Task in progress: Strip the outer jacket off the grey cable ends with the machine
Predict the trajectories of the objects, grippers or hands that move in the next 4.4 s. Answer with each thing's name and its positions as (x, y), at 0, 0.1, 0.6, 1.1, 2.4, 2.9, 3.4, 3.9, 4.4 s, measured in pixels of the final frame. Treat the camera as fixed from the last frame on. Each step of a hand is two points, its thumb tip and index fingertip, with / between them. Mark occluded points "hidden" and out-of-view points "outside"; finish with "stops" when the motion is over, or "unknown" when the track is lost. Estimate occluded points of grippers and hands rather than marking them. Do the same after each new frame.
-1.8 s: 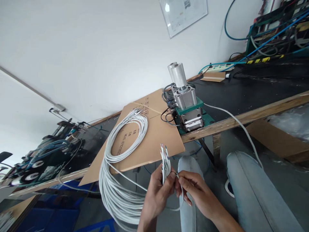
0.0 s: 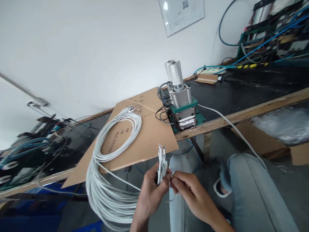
bundle of grey cables: (162, 167) (162, 167) (163, 168) (163, 167) (162, 163) (164, 164) (166, 165) (168, 164) (165, 162)
right hand: (171, 177)/(178, 194) (172, 178)/(178, 196) (172, 180)/(180, 197) (172, 179)/(180, 195) (173, 172)/(176, 189) (172, 175)/(177, 193) (175, 179)/(180, 193) (175, 178)/(181, 193) (175, 172)/(176, 188)

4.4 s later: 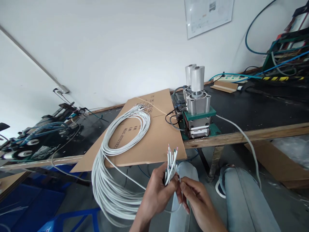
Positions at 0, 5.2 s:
bundle of grey cables: (171, 169) (180, 145)
left hand: (178, 178)/(176, 182) (186, 147)/(187, 161)
right hand: (181, 182)/(179, 200) (214, 176)/(203, 169)

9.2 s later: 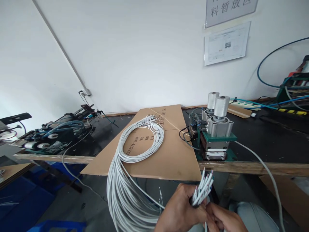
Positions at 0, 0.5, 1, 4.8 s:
bundle of grey cables: (202, 191) (191, 184) (193, 180) (212, 170)
left hand: (209, 220)/(201, 212) (204, 191)/(200, 203) (208, 190)/(204, 202) unknown

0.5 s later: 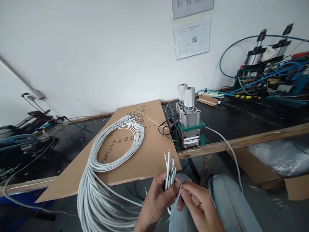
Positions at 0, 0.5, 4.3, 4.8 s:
bundle of grey cables: (170, 177) (171, 173) (188, 158) (186, 159)
right hand: (179, 188)/(180, 208) (181, 183)/(183, 205) (199, 152)/(191, 147) (200, 151)/(192, 146)

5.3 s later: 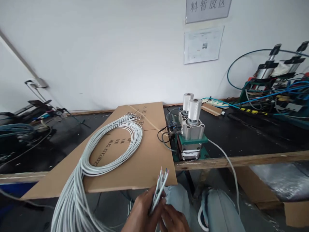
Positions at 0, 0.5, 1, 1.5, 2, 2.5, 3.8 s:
bundle of grey cables: (159, 191) (150, 193) (150, 195) (148, 193) (147, 198) (152, 203) (150, 201)
left hand: (163, 197)/(163, 202) (156, 204)/(157, 209) (156, 204)/(158, 216) (155, 201)/(155, 213) (158, 210)/(155, 219) (152, 224)/(152, 224) (154, 221)/(152, 222)
right hand: (162, 214)/(153, 210) (173, 209)/(165, 204) (157, 195)/(155, 198) (155, 207)/(154, 223) (153, 214)/outside (152, 222)/outside (154, 226)/outside

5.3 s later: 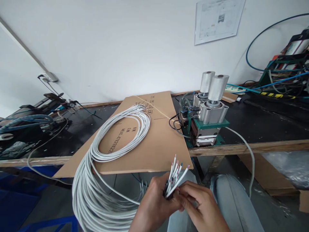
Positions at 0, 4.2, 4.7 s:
bundle of grey cables: (174, 180) hidden (156, 190)

